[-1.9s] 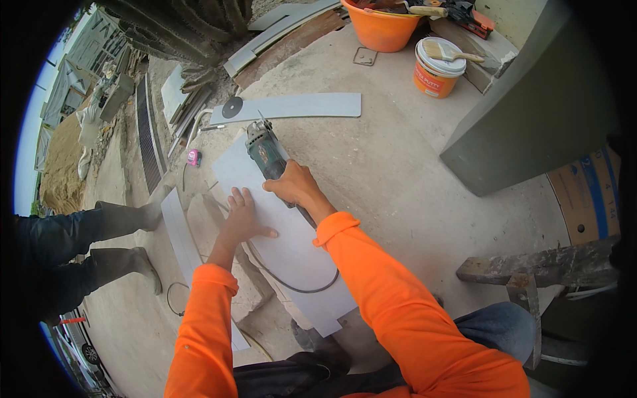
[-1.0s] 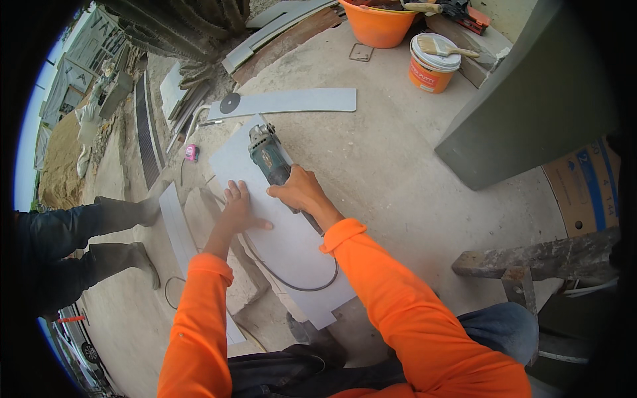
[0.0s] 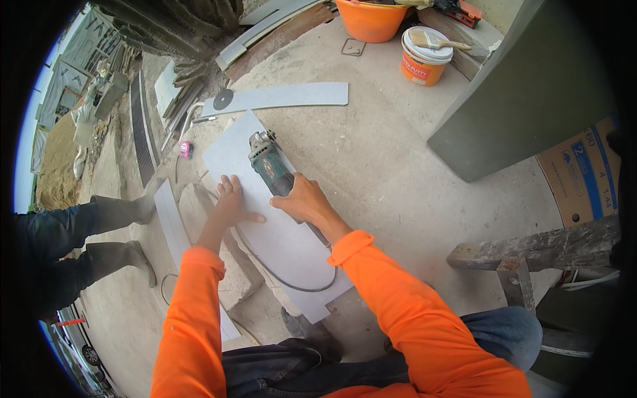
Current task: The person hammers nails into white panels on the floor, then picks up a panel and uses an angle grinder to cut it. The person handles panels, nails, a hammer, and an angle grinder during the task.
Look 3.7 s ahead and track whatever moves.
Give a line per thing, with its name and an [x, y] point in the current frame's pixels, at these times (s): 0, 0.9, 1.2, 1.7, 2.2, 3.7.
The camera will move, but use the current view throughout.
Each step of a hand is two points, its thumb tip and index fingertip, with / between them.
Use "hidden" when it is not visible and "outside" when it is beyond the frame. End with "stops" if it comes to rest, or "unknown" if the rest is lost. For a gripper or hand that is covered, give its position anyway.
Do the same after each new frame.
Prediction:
green angle grinder: [271, 167] [281, 181] [283, 183] [284, 188] [291, 194] [308, 220]
right hand: [277, 203]/[296, 188] [288, 219]/[308, 201] [290, 225]/[309, 210] [293, 228]/[310, 212] [301, 235]/[315, 221] [319, 260]/[333, 240]

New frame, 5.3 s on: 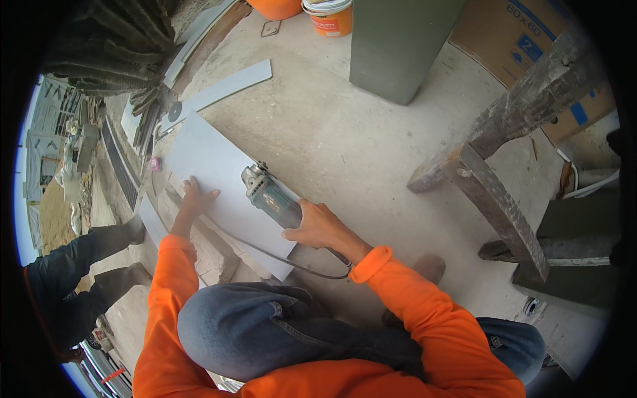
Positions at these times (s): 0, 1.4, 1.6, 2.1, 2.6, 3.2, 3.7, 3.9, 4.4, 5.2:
green angle grinder: [272, 199] [289, 212] [292, 214] [297, 220] [303, 224] [309, 228] [312, 229] stops
right hand: [291, 233]/[302, 208] [310, 249]/[322, 218] [314, 251]/[323, 226] [319, 255]/[329, 230] [325, 264]/[334, 234] [329, 266]/[339, 235] [331, 269]/[339, 237] [331, 268]/[339, 236] [334, 270]/[340, 240] [334, 271]/[340, 242]

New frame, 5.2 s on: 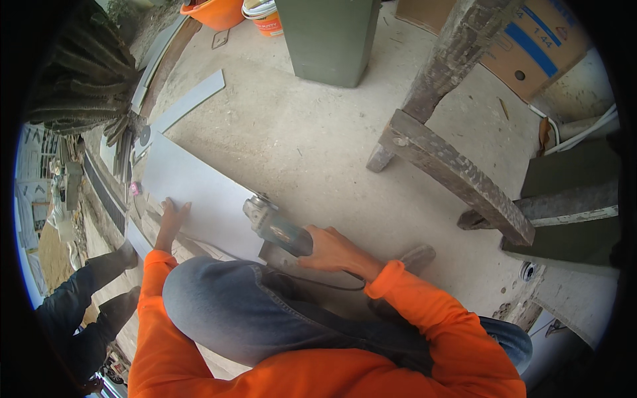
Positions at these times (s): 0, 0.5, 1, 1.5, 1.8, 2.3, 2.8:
green angle grinder: [278, 228] [259, 199] [191, 192] [165, 244] [166, 249] stops
left hand: [190, 204]/[166, 200] [191, 198]/[181, 197] [172, 205]/[207, 190] [168, 270]/[187, 254] [169, 264]/[184, 263] [175, 251]/[179, 263] [176, 249]/[172, 267]
right hand: [302, 263]/[307, 233] [277, 236]/[285, 211] [200, 228]/[210, 209] [184, 264]/[180, 235] [190, 272]/[178, 247] [199, 277]/[184, 256] [241, 180]/[260, 178]

